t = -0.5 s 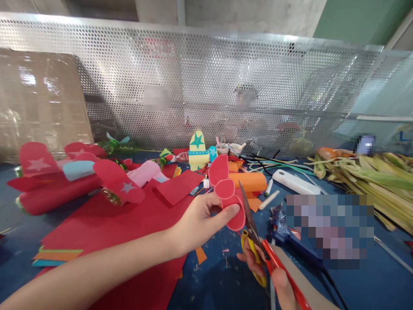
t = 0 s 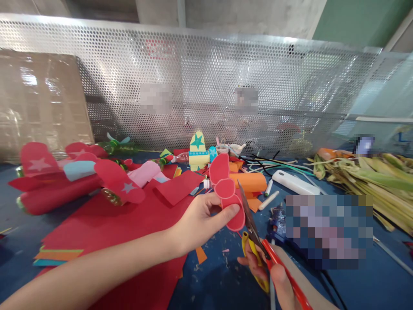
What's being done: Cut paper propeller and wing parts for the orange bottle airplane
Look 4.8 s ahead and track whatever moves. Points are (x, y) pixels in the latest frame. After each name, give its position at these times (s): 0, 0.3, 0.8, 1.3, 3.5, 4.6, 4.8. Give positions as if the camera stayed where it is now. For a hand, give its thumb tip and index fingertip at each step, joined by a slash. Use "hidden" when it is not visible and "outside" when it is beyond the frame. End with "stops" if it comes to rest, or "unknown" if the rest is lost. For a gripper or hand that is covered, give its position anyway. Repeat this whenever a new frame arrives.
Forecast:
right hand: (270, 269)/(249, 270) (260, 262)/(249, 270) (270, 266)/(251, 270) (262, 261)/(252, 272) unknown

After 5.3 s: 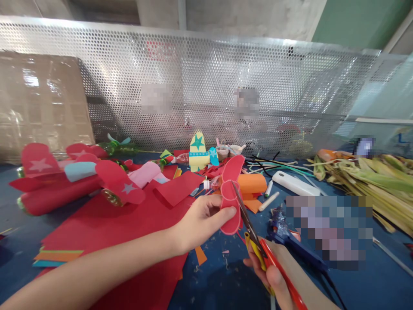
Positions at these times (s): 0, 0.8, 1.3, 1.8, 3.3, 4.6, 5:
red paper propeller cutout: (230, 190) (229, 190) (230, 192) (230, 191) (228, 207) (259, 214) (248, 238)
red and yellow handled scissors: (253, 235) (253, 235) (254, 236) (254, 236) (223, 239) (212, 223) (204, 214)
left hand: (242, 210)/(238, 224) (243, 209)/(235, 225) (244, 210)/(238, 224) (243, 210)/(238, 227) (239, 207)/(237, 214) (216, 308)/(250, 277) (233, 282)/(222, 251)
right hand: (273, 272)/(260, 272) (269, 273)/(259, 272) (270, 268)/(258, 272) (267, 264)/(266, 274) (241, 249)/(234, 236) (265, 214)/(265, 214) (262, 234)/(256, 237)

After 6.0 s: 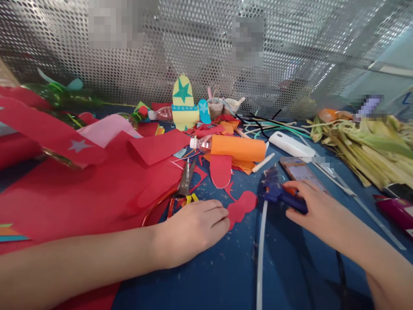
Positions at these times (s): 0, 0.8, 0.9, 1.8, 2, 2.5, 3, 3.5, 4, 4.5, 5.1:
blue hot glue gun: (276, 191) (290, 221) (284, 220) (278, 218) (273, 211) (270, 211) (270, 208) (270, 213) (271, 210) (269, 207) (267, 215)
right hand: (288, 205)/(281, 190) (288, 231)/(284, 248) (283, 231)/(281, 248) (282, 231)/(299, 256) (277, 222)/(293, 247) (274, 224)/(295, 249) (271, 221)/(298, 249) (276, 229)/(303, 254) (271, 223)/(302, 249) (273, 222)/(307, 252) (268, 227)/(304, 256)

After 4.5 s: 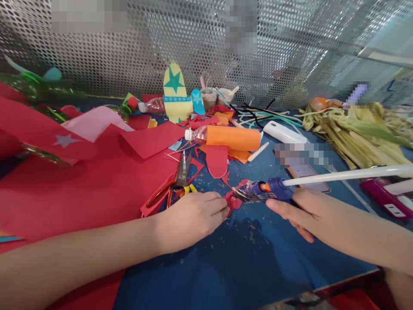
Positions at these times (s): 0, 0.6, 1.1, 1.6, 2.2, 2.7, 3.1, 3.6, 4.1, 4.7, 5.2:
blue hot glue gun: (265, 191) (263, 198) (268, 199) (273, 196) (277, 196) (266, 195) (264, 192) (295, 163) (288, 151) (290, 151) (273, 177)
orange bottle airplane: (226, 137) (226, 137) (226, 137) (226, 137) (226, 137) (226, 137) (226, 137) (226, 137) (226, 133) (227, 132) (219, 111)
left hand: (229, 215)/(232, 216) (228, 215)/(228, 215) (229, 218)/(232, 215) (227, 216)/(232, 217) (226, 216)/(230, 216) (227, 216)/(233, 215) (227, 217)/(232, 215) (240, 237)/(232, 216) (199, 142)/(210, 133) (197, 152)/(206, 132) (228, 154)/(222, 144)
right hand: (269, 205)/(300, 229) (264, 210)/(297, 233) (271, 209)/(304, 235) (274, 206)/(307, 231) (280, 205)/(299, 229) (269, 207)/(297, 232) (269, 203)/(300, 228) (295, 168)/(299, 203) (293, 147)/(272, 167) (287, 155)/(269, 170) (261, 187)/(254, 192)

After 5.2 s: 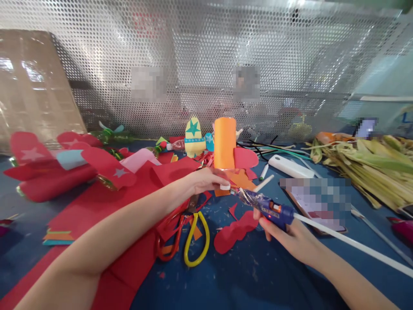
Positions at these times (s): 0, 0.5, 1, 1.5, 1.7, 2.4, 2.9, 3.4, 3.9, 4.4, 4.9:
blue hot glue gun: (270, 208) (269, 207) (272, 210) (281, 221) (278, 221) (270, 222) (273, 225) (274, 225) (275, 224) (272, 225) (269, 205)
orange bottle airplane: (225, 151) (230, 152) (230, 159) (220, 157) (221, 156) (222, 157) (223, 158) (223, 157) (223, 157) (222, 156) (226, 163)
left hand: (232, 185)/(228, 176) (242, 184)/(236, 176) (232, 164)/(233, 172) (234, 165)/(236, 170) (233, 165)/(235, 169) (231, 165)/(237, 169) (232, 166)/(238, 170) (232, 163)/(238, 167) (231, 164)/(238, 169) (231, 163)/(238, 169) (235, 175)/(229, 180)
right hand: (257, 216)/(255, 222) (258, 215)/(257, 223) (259, 217)/(258, 224) (265, 223)/(265, 218) (263, 220)/(267, 226) (263, 220)/(264, 237) (266, 228)/(260, 235) (267, 230)/(258, 232) (263, 222)/(259, 216) (261, 223)/(262, 219) (264, 211)/(265, 207)

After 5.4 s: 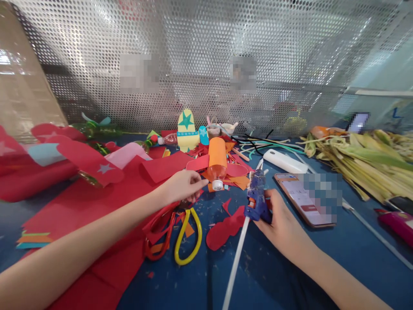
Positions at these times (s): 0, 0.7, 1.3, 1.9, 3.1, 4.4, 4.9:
blue hot glue gun: (257, 201) (258, 203) (268, 195) (264, 205) (268, 229) (264, 234) (263, 235)
orange bottle airplane: (217, 158) (217, 158) (217, 158) (218, 158) (212, 149) (217, 149) (220, 151)
left hand: (215, 185)/(205, 191) (255, 241)/(249, 254) (226, 194)/(219, 202) (224, 177)/(223, 180) (223, 171)/(228, 169) (222, 167)/(229, 168) (223, 169)/(230, 171)
right hand: (255, 211)/(259, 203) (258, 213)/(261, 203) (260, 201)/(260, 196) (256, 214)/(249, 209) (256, 224)/(255, 229) (261, 231)/(254, 235) (261, 231)/(250, 232)

